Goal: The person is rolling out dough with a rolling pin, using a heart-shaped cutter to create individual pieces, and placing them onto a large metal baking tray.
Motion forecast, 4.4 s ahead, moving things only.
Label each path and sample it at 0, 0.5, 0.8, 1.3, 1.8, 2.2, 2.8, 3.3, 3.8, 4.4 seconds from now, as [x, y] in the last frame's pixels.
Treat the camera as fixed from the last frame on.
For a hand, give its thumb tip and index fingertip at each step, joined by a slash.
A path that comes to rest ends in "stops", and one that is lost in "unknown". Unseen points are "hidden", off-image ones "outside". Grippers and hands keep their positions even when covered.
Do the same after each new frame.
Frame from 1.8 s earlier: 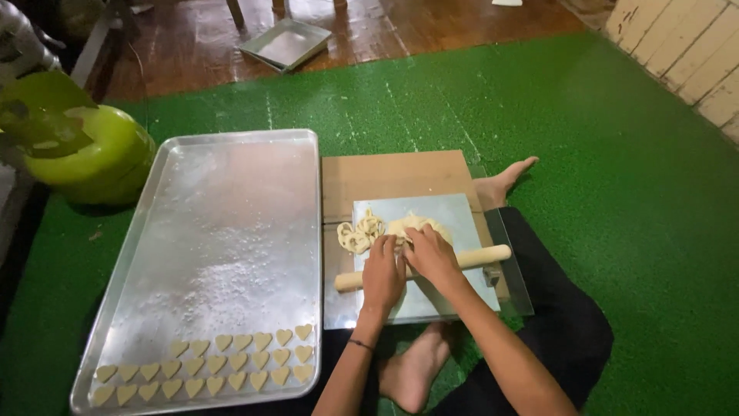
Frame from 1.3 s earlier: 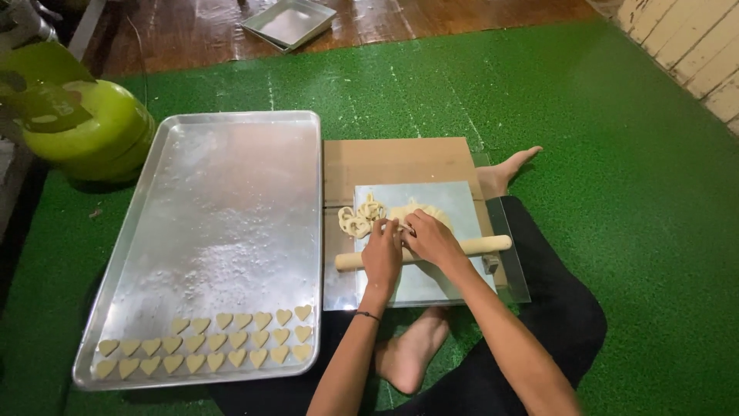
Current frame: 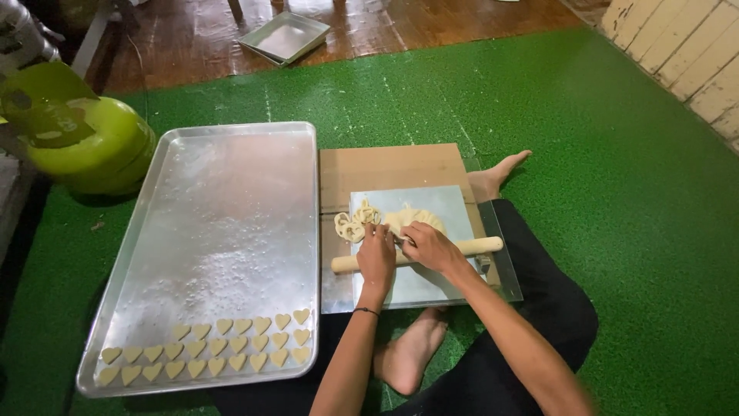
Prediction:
small piece of pale dough: hidden hidden hidden [440, 257] [419, 280] [401, 287] [380, 290] hidden hidden hidden
left hand: [389, 235]/[386, 233] [389, 236]/[385, 231] [387, 236]/[383, 232] [385, 237]/[381, 229] [417, 293]/[417, 270] [401, 295]/[403, 279] [387, 290]/[382, 271] [390, 283]/[395, 294] [409, 246]/[403, 235] [404, 247]/[400, 239]
right hand: [405, 240]/[401, 236] [398, 235]/[390, 232] [405, 237]/[408, 242] [438, 263]/[436, 251] [426, 284]/[428, 273] [404, 287]/[402, 282] [402, 241]/[406, 228] [410, 240]/[410, 235] [415, 240]/[412, 235] [418, 240]/[419, 240]

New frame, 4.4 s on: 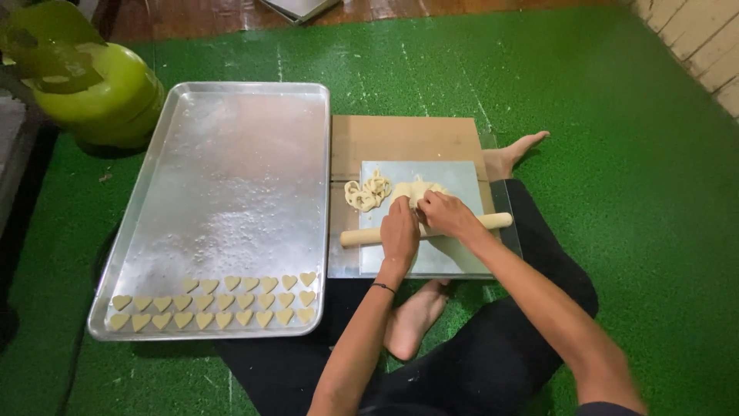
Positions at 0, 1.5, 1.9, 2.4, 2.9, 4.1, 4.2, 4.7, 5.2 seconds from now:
small piece of pale dough: hidden [444, 224] [419, 237] [404, 253] [401, 260] [397, 276] [387, 269] hidden hidden
left hand: [412, 214]/[408, 205] [406, 212]/[406, 202] [404, 233]/[401, 215] [406, 260]/[406, 247] [403, 266]/[405, 248] [394, 269]/[398, 261] [380, 263]/[390, 258] [392, 234]/[400, 237] [399, 203]/[395, 197]
right hand: [427, 207]/[428, 208] [447, 230]/[446, 222] [433, 246]/[431, 238] [411, 263]/[410, 254] [419, 267]/[420, 254] [405, 280]/[403, 276] [405, 272]/[404, 264] [403, 200]/[401, 186] [405, 200]/[408, 197]

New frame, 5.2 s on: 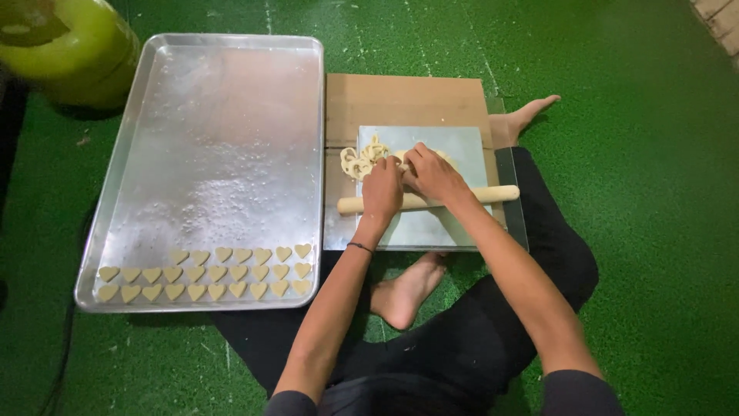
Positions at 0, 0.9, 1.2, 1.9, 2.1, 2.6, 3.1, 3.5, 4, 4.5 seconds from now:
small piece of pale dough: hidden hidden hidden hidden hidden [385, 182] [405, 229] [414, 236] [401, 240] [405, 249]
left hand: [400, 172]/[396, 165] [395, 170]/[390, 167] [395, 171]/[391, 168] [395, 169]/[390, 167] [393, 168]/[388, 166] [390, 188]/[384, 171] [409, 236]/[407, 219] [409, 240]/[411, 225] [410, 247]/[409, 231] [415, 254]/[414, 243]
right hand: [407, 169]/[409, 166] [409, 173]/[411, 174] [408, 176]/[406, 167] [413, 177]/[419, 186] [421, 182]/[418, 176] [442, 211]/[439, 196] [408, 237]/[410, 229] [413, 241]/[416, 231] [408, 252]/[408, 237] [419, 251]/[416, 247]

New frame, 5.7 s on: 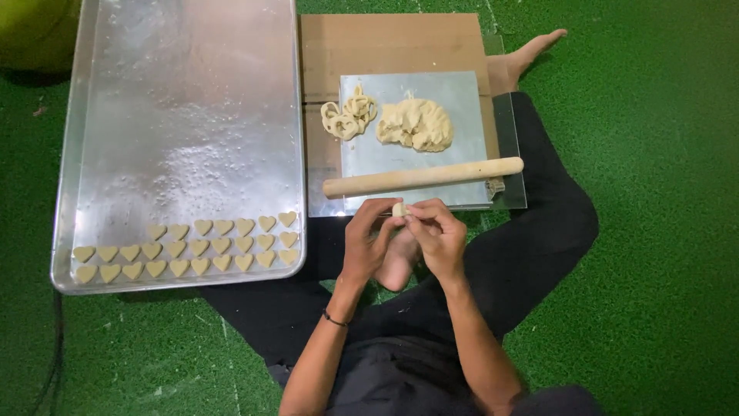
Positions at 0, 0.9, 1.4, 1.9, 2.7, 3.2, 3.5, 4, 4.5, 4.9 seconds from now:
small piece of pale dough: [400, 210] [412, 218] [405, 217] [398, 216] [408, 218] [409, 220] [399, 221] stops
left hand: [403, 218]/[401, 197] [405, 224]/[409, 197] [398, 215]/[404, 204] [396, 221]/[402, 193] [402, 223]/[405, 201] [409, 230]/[409, 203] [405, 227]/[405, 204] [385, 227]/[397, 191] [402, 229]/[402, 208] [403, 233]/[404, 208]
right hand: [407, 217]/[410, 210] [414, 220]/[415, 208] [407, 222]/[410, 212] [403, 225]/[407, 218] [407, 225]/[411, 220] [414, 226]/[420, 216] [407, 228]/[410, 219] [396, 236]/[401, 232] [410, 227]/[413, 219] [408, 230]/[409, 225]

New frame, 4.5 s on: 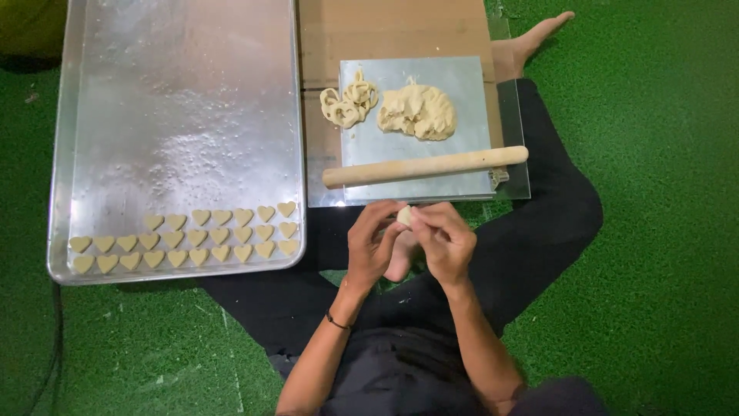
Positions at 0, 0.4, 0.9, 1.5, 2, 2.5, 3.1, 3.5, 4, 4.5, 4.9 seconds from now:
left hand: [404, 222]/[404, 200] [405, 226]/[406, 200] [400, 218]/[401, 196] [409, 228]/[409, 207] [407, 226]/[403, 207] [400, 219]/[402, 207] [393, 219]/[409, 215] [402, 222]/[404, 198] [377, 210]/[395, 191] [418, 266]/[439, 265] [400, 267]/[424, 256]
right hand: [412, 218]/[415, 211] [410, 222]/[411, 217] [403, 223]/[408, 216] [417, 217]/[420, 205] [406, 223]/[407, 217] [406, 222]/[404, 216] [407, 218]/[409, 207] [410, 217]/[412, 208] [386, 241]/[386, 236] [413, 268]/[418, 197] [409, 301]/[376, 224]

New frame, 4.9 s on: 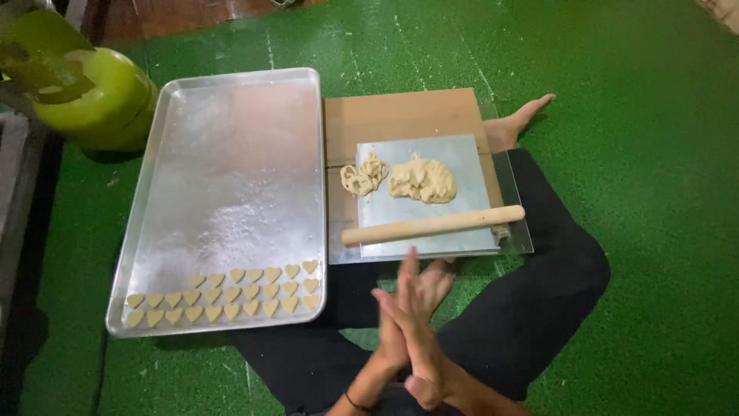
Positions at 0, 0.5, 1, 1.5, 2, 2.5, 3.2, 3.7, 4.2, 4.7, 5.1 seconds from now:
left hand: [423, 343]/[448, 331] [382, 319]/[414, 290] [360, 294]/[398, 253] [340, 289]/[387, 246] [352, 293]/[397, 254] [337, 268]/[384, 236] [362, 279]/[405, 251] [374, 289]/[408, 256] [366, 298]/[406, 267] [348, 294]/[387, 256] [362, 288]/[408, 262]
right hand: [419, 368]/[387, 295] [399, 326]/[396, 263] [384, 362]/[367, 291] [393, 345]/[385, 274] [399, 338]/[392, 274] [392, 355]/[386, 281] [381, 354]/[373, 278] [377, 364]/[367, 293] [378, 350]/[374, 278] [374, 378]/[361, 301] [367, 364]/[355, 293]

